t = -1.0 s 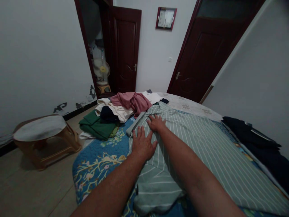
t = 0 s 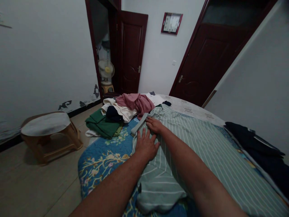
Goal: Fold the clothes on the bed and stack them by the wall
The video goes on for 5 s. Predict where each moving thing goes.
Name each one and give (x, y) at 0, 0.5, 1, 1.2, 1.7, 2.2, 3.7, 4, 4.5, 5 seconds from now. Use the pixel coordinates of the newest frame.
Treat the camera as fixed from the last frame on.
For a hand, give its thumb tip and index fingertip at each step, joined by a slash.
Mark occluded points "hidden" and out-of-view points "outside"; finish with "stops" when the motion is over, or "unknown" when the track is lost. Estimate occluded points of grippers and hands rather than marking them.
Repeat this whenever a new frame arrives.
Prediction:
light green striped shirt: (194, 149) (190, 146) (182, 147) (181, 146) (179, 144) (178, 144) (181, 143) (188, 147) (197, 153) (200, 155)
left hand: (160, 143)/(157, 133) (159, 141)/(156, 133) (158, 141)/(155, 132) (157, 140)/(155, 132) (157, 140)/(155, 131) (157, 140)/(155, 131) (158, 140)/(155, 131) (154, 146)/(153, 136) (138, 182)/(155, 171) (149, 181)/(156, 178)

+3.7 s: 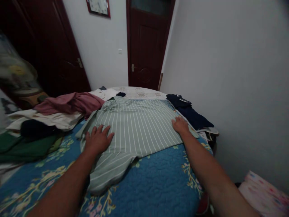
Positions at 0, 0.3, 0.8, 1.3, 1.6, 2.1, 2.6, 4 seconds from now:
light green striped shirt: (135, 125) (141, 126) (140, 127) (141, 128) (142, 127) (142, 126) stops
left hand: (113, 133)/(110, 126) (109, 140)/(108, 131) (91, 180)/(109, 160) (100, 172)/(109, 165) (102, 164)/(107, 149) (111, 147)/(108, 147) (107, 150)/(108, 145) (120, 150)/(120, 126)
right hand: (173, 120)/(177, 118) (176, 123)/(178, 123) (159, 137)/(154, 128) (123, 170)/(118, 169) (131, 139)/(129, 144) (127, 149)/(127, 137) (138, 137)/(137, 138) (133, 142)/(131, 144)

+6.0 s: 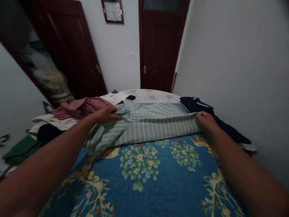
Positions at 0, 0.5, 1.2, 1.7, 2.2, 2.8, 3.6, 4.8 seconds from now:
light green striped shirt: (144, 125) (149, 122) (151, 122) (147, 134) (149, 138) (146, 134) (147, 135) (149, 136)
right hand: (196, 116)/(194, 117) (191, 122)/(193, 124) (194, 121)/(196, 125) (203, 134)/(204, 139) unknown

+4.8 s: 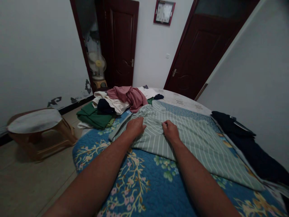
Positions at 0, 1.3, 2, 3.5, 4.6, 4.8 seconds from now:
light green striped shirt: (178, 136) (179, 135) (172, 131) (163, 135) stops
left hand: (145, 125)/(143, 120) (154, 131)/(152, 125) (153, 130)/(149, 121) (150, 130)/(148, 122) stops
right hand: (163, 123)/(163, 124) (156, 129)/(155, 126) (170, 135)/(173, 128) (207, 117)/(206, 117) (202, 118)/(203, 118) (191, 119)/(196, 120)

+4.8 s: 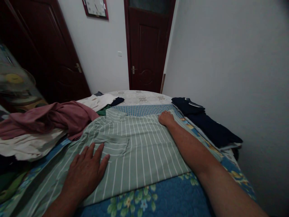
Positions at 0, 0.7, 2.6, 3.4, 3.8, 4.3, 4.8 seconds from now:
light green striped shirt: (131, 149) (136, 146) (133, 151) (133, 144) (134, 141) (131, 145) (133, 144)
left hand: (105, 157)/(102, 145) (110, 157)/(104, 146) (105, 117)/(103, 115) (115, 166)/(114, 149) stops
right hand: (156, 116)/(161, 114) (165, 119)/(166, 118) (171, 114)/(171, 112) (138, 169)/(143, 148) (179, 143)/(183, 134) (200, 143)/(203, 140) (201, 139)/(203, 141)

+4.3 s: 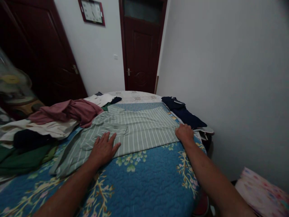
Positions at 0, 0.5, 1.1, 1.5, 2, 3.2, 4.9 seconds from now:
light green striped shirt: (129, 130) (130, 130) (130, 130) (129, 130) (131, 131) (130, 131) (130, 138)
left hand: (118, 143)/(115, 134) (118, 143)/(115, 134) (118, 143)/(115, 134) (119, 143)/(115, 134) (119, 144)/(116, 135) (118, 143)/(114, 135) (107, 108)/(101, 107)
right hand: (179, 128)/(181, 127) (180, 125)/(182, 127) (169, 127)/(171, 127) (169, 128)/(173, 126) (169, 128)/(174, 126) (169, 127)/(173, 126) (163, 110)/(161, 107)

